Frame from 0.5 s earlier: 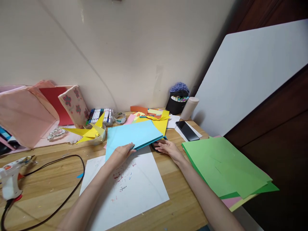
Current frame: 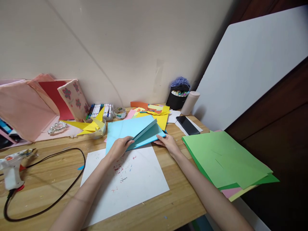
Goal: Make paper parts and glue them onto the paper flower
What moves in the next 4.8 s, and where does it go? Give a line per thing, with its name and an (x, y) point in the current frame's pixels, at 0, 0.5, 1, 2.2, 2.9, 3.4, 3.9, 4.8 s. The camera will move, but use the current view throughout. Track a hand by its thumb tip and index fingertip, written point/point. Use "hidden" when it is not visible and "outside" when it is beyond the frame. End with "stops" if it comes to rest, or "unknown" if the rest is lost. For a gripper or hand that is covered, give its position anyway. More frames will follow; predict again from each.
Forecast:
stack of light blue paper: (133, 133) (134, 133) (135, 134) (128, 131) (127, 129) (126, 122) (128, 123) (133, 125)
bright blue paper sheet: hidden hidden hidden hidden (146, 132) (213, 100) (138, 132) (123, 154)
left hand: (134, 141)/(134, 140) (133, 140)/(133, 138) (138, 148)/(139, 138) (135, 141)/(136, 136) (130, 137)/(133, 131) (128, 131)/(132, 125) (106, 140)/(119, 139) (111, 150)/(116, 148)
right hand: (156, 135)/(157, 136) (154, 139)/(154, 140) (166, 136)/(162, 134) (143, 133)/(145, 133) (146, 138)/(148, 137) (220, 125)/(227, 135) (160, 136)/(159, 141) (138, 171)/(125, 160)

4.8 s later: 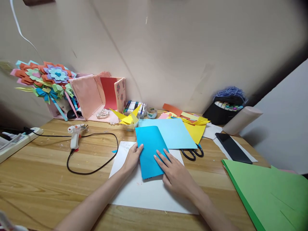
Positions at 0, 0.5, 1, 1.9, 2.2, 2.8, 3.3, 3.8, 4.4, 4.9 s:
bright blue paper sheet: (153, 151) (166, 160) (164, 160) (162, 159) (159, 157) (160, 162) (161, 164) (161, 165) (157, 164) (156, 159)
left hand: (144, 143)/(146, 143) (156, 153)/(157, 148) (152, 153)/(154, 147) (149, 150)/(147, 157) (147, 147)/(145, 154) (150, 150)/(146, 157) (151, 151)/(148, 157) (152, 152)/(148, 158) (150, 152)/(145, 157) (149, 149)/(145, 154)
right hand: (165, 174)/(154, 157) (173, 154)/(171, 147) (170, 154)/(171, 146) (170, 155)/(167, 148) (173, 154)/(168, 150) (176, 151)/(170, 147) (181, 146)/(174, 144) (183, 145)/(177, 143) (184, 145)/(183, 154) (173, 154)/(172, 159)

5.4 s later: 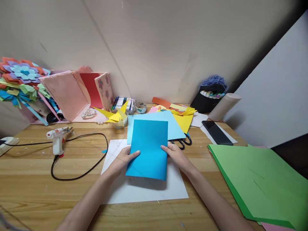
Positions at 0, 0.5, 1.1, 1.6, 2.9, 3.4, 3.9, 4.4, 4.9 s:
bright blue paper sheet: (149, 149) (147, 146) (144, 143) (143, 142) (150, 132) (152, 135) (152, 135) (145, 134) (152, 145)
left hand: (141, 149)/(142, 150) (139, 148)/(139, 146) (137, 144)/(138, 144) (136, 145)/(137, 144) (142, 147)/(138, 150) (153, 155)/(151, 164) (150, 155)/(142, 169) (142, 152)/(132, 163) (140, 158)/(129, 167)
right hand: (160, 146)/(162, 151) (159, 149)/(159, 155) (156, 151)/(155, 159) (153, 152)/(154, 163) (149, 158)/(148, 165) (149, 156)/(150, 164) (155, 154)/(156, 161) (178, 137)/(178, 140) (175, 139)/(172, 134)

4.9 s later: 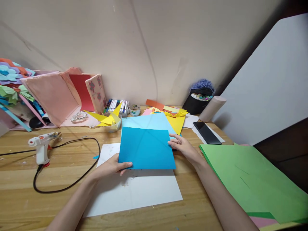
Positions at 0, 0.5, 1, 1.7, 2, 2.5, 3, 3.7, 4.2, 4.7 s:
bright blue paper sheet: (146, 149) (143, 149) (143, 150) (128, 162) (135, 162) (135, 167) (135, 169) (134, 168) (136, 160) (136, 161)
left hand: (133, 163)/(123, 172) (122, 147)/(115, 158) (128, 147)/(126, 145) (124, 150)/(128, 145) (105, 167)/(107, 151) (121, 157)/(129, 149) (127, 149)/(130, 140) (127, 148)/(130, 140) (132, 153)/(132, 140) unknown
right hand: (168, 142)/(165, 136) (172, 144)/(169, 148) (163, 153)/(165, 156) (138, 160)/(148, 157) (166, 160)/(168, 158) (158, 142)/(165, 147) (159, 147)/(165, 154) (161, 146)/(165, 152) (161, 139)/(168, 145) (162, 143)/(169, 151)

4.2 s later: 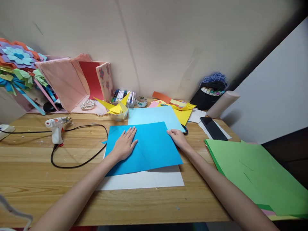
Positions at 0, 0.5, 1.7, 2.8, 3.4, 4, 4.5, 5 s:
bright blue paper sheet: (142, 147) (142, 148) (142, 142) (126, 147) (124, 149) (165, 136) (199, 125) (199, 125)
right hand: (167, 130)/(173, 137) (168, 134)/(174, 141) (169, 146)/(168, 146) (139, 149)/(142, 148) (136, 146)/(140, 141) unknown

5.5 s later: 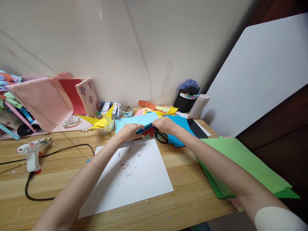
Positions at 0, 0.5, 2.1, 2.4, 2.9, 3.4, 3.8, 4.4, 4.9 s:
bright blue paper sheet: (146, 128) (144, 133) (143, 117) (142, 138) (137, 153) (145, 142) (145, 144) (140, 151) (140, 156)
left hand: (143, 134)/(143, 130) (143, 132)/(143, 127) (120, 129)/(125, 130) (115, 139)/(125, 140) (122, 151)/(125, 148) (111, 145)/(115, 142) (145, 141)/(141, 132) (133, 142)/(134, 142) (130, 148)/(132, 143)
right hand: (157, 125)/(155, 127) (154, 129)/(152, 128) (175, 102)/(169, 101) (160, 127)/(160, 126) (162, 150)/(152, 146) (159, 140)/(160, 144) (157, 140)/(162, 144) (153, 139)/(150, 136) (144, 147)/(145, 141)

